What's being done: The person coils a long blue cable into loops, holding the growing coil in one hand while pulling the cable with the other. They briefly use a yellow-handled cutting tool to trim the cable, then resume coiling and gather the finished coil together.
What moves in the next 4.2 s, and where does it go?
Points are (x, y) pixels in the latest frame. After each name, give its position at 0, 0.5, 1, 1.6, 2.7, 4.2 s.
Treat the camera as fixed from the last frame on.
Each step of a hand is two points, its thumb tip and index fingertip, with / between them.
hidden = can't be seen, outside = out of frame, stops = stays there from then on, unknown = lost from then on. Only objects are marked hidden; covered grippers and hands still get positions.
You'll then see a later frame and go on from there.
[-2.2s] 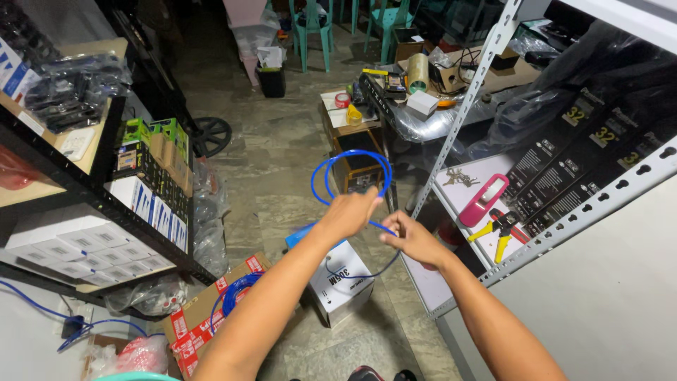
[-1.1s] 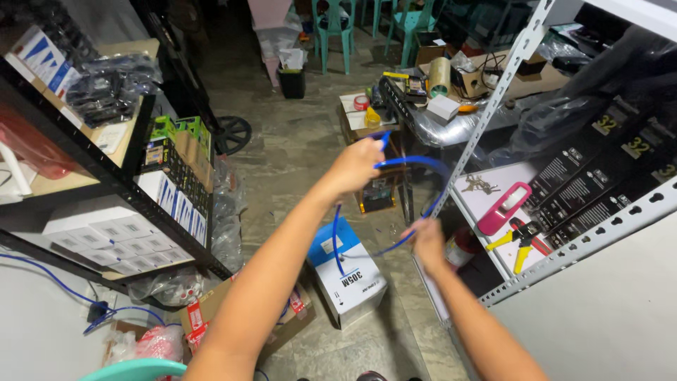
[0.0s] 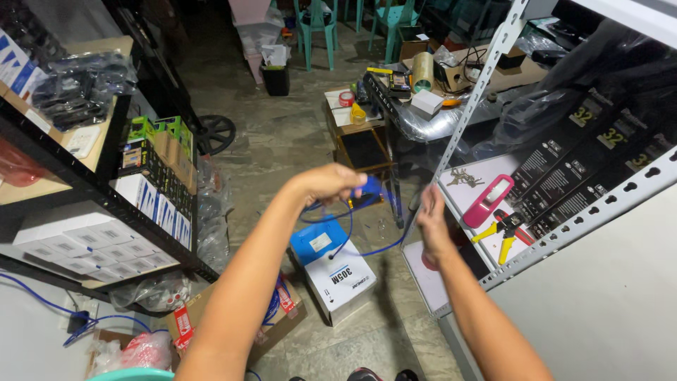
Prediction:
long blue cable: (362, 196) (365, 181) (367, 192) (353, 157) (352, 188) (348, 200)
left hand: (366, 178)/(358, 194) (363, 177)/(355, 192) (333, 164)/(351, 183) (313, 120)/(320, 145) (335, 179)/(344, 194) (348, 193)/(358, 203)
right hand: (412, 219)/(425, 183) (382, 199)/(383, 209) (350, 220)/(394, 206) (337, 305)/(339, 305) (344, 220)/(349, 228) (353, 198)/(355, 212)

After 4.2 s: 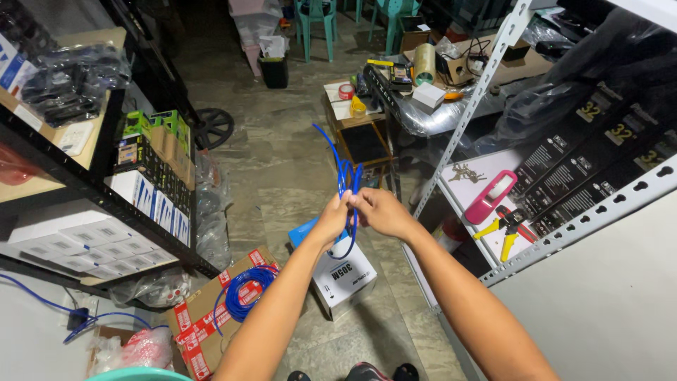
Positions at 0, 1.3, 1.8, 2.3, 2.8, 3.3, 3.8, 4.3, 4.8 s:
long blue cable: (348, 196) (310, 129) (345, 179) (353, 200) (345, 187) (342, 121) (330, 179) (331, 214) (297, 210)
left hand: (348, 190)/(358, 199) (279, 115)/(296, 141) (332, 180)/(341, 199) (341, 183)/(352, 200) (334, 170)/(347, 188) (299, 101)/(312, 127) (348, 178)/(346, 194) (310, 172)/(324, 187) (291, 177)/(309, 185)
right hand: (353, 195)/(355, 208) (373, 240)/(368, 245) (383, 152)/(381, 159) (360, 167)/(364, 173) (369, 212)/(364, 204) (363, 276)/(361, 273) (403, 194)/(398, 206) (390, 193)/(408, 166) (379, 282)/(386, 286)

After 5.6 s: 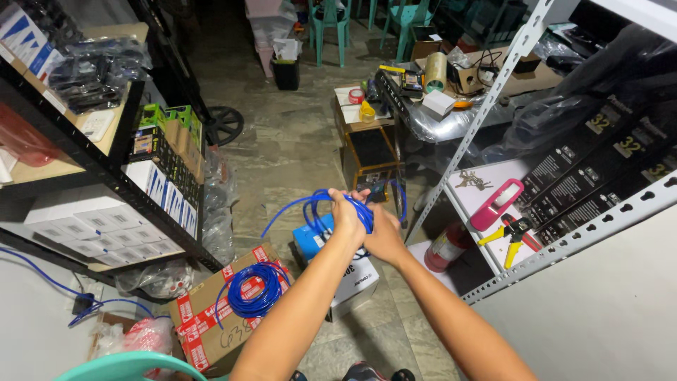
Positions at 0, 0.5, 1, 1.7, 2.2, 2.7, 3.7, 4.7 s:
long blue cable: (336, 212) (382, 218) (367, 230) (366, 175) (343, 187) (334, 242) (336, 238) (351, 159)
left hand: (329, 185)/(346, 189) (377, 200)/(373, 201) (363, 192)/(364, 209) (359, 141)/(353, 158) (340, 167)/(334, 179) (353, 205)/(356, 217) (356, 210)/(347, 223) (378, 182)/(366, 182)
right hand: (357, 230)/(366, 207) (383, 198)/(383, 196) (371, 207)/(373, 206) (395, 225)/(391, 236) (351, 262)/(350, 260) (341, 249)/(352, 221) (362, 218)/(356, 207) (365, 210)/(363, 217)

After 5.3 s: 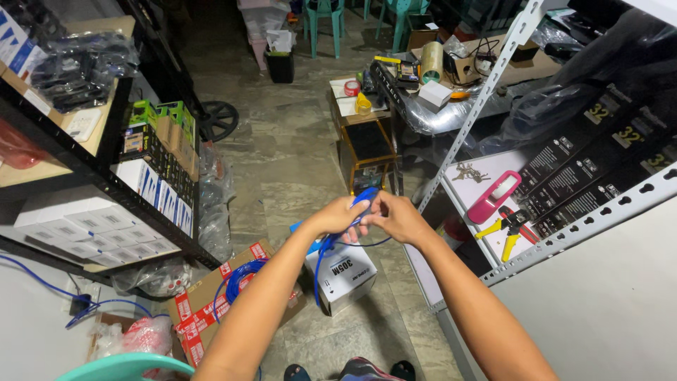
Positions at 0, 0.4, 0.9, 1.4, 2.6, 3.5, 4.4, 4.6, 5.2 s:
long blue cable: (349, 214) (345, 224) (357, 240) (364, 210) (359, 215) (373, 176) (349, 185) (351, 194) (357, 243)
left hand: (366, 202)/(367, 213) (357, 202)/(363, 213) (363, 206)/(370, 217) (377, 172)/(375, 188) (377, 208)/(366, 220) (387, 138)/(371, 155) (374, 201)/(364, 193) (374, 204)/(369, 206) (378, 214)/(371, 232)
right hand: (366, 219)/(377, 213) (378, 213)/(381, 215) (374, 221)/(370, 206) (370, 231)/(361, 211) (372, 228)/(382, 206) (355, 228)/(359, 204) (359, 229)/(357, 228) (367, 222)/(376, 217) (376, 236)/(374, 221)

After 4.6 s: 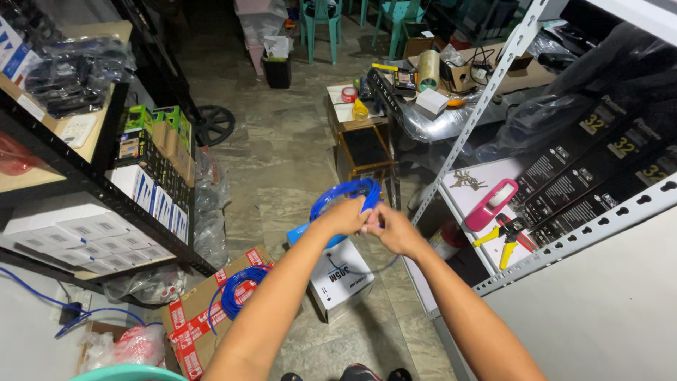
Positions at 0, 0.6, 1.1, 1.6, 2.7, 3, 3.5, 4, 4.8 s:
long blue cable: (349, 201) (355, 251) (368, 246) (380, 161) (356, 214) (345, 210) (344, 201) (330, 188) (337, 203)
left hand: (372, 211)/(367, 213) (377, 221)/(370, 239) (379, 199)/(371, 226) (369, 111)/(371, 151) (353, 192)/(360, 210) (341, 183)/(354, 195) (327, 161)/(337, 176) (328, 166)/(333, 189) (345, 200)/(356, 214)
right hand: (365, 230)/(374, 224) (374, 243)/(372, 228) (383, 229)/(377, 210) (362, 256)/(367, 246) (363, 218)/(364, 225) (346, 235)/(353, 222) (332, 282)/(348, 256) (385, 272)/(380, 275) (349, 210)/(351, 215)

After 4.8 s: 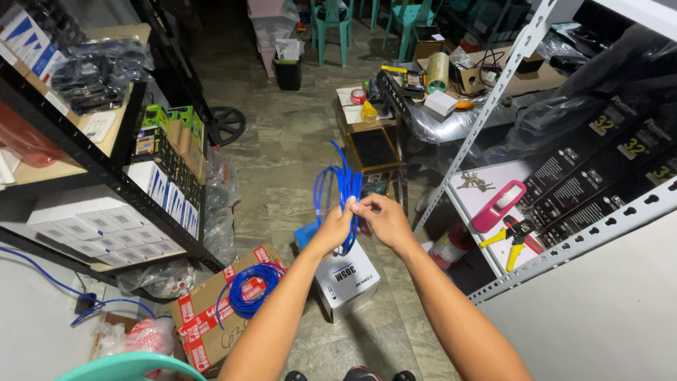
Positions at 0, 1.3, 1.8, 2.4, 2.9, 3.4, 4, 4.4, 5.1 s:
long blue cable: (344, 201) (335, 196) (349, 212) (352, 215) (364, 162) (321, 159) (351, 199) (359, 205) (372, 213)
left hand: (352, 198)/(363, 213) (347, 189)/(348, 210) (356, 208)/(369, 224) (354, 205)/(347, 224) (363, 152)/(360, 176) (347, 171)/(339, 188) (372, 215)/(379, 206) (380, 222)/(378, 228) (367, 220)/(367, 222)
right hand: (355, 208)/(358, 213) (398, 195)/(395, 206) (361, 212)/(364, 222) (386, 215)/(386, 219) (342, 286)/(328, 280) (406, 212)/(403, 218) (373, 183)/(376, 194) (386, 181)/(388, 179) (383, 206)/(376, 218)

